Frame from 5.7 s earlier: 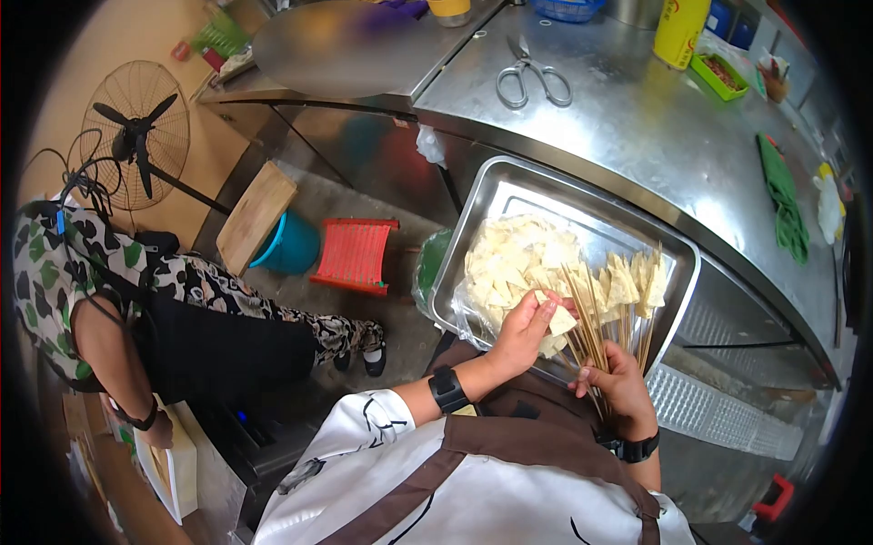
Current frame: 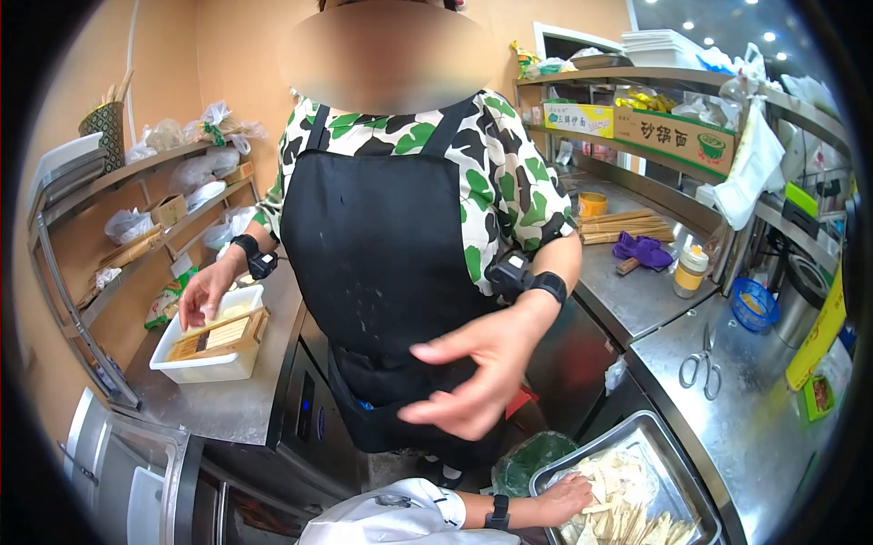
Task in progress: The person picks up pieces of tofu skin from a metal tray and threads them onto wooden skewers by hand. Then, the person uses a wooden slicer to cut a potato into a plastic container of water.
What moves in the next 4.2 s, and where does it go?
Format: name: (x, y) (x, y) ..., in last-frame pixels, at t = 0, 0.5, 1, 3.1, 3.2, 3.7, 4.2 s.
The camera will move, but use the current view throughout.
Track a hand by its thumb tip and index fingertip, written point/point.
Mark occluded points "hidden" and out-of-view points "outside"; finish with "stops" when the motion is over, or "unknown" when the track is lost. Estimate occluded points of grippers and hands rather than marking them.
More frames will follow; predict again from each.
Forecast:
bunch of wooden skewers: hidden hidden (616, 544) (632, 537) (633, 541) (640, 537) (640, 537)
folded piece of tofu skin: hidden hidden hidden hidden (622, 477) (637, 487) (637, 492)

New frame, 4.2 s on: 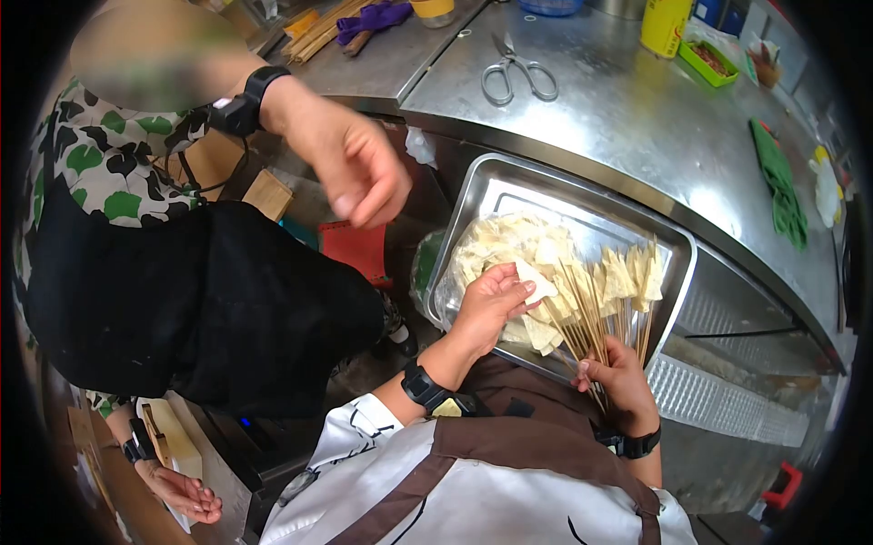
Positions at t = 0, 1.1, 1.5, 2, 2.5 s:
folded piece of tofu skin: (535, 282) (547, 290) (550, 310) (556, 319) (560, 320)
left hand: (528, 284)/(529, 269) (532, 275)/(538, 260) (539, 297)/(544, 287) (545, 309)/(551, 301) (550, 301)/(560, 300)
right hand: (583, 363)/(590, 360) (583, 352)/(591, 351) (584, 359)/(591, 359) (583, 361)/(588, 356) (580, 358)/(580, 337)

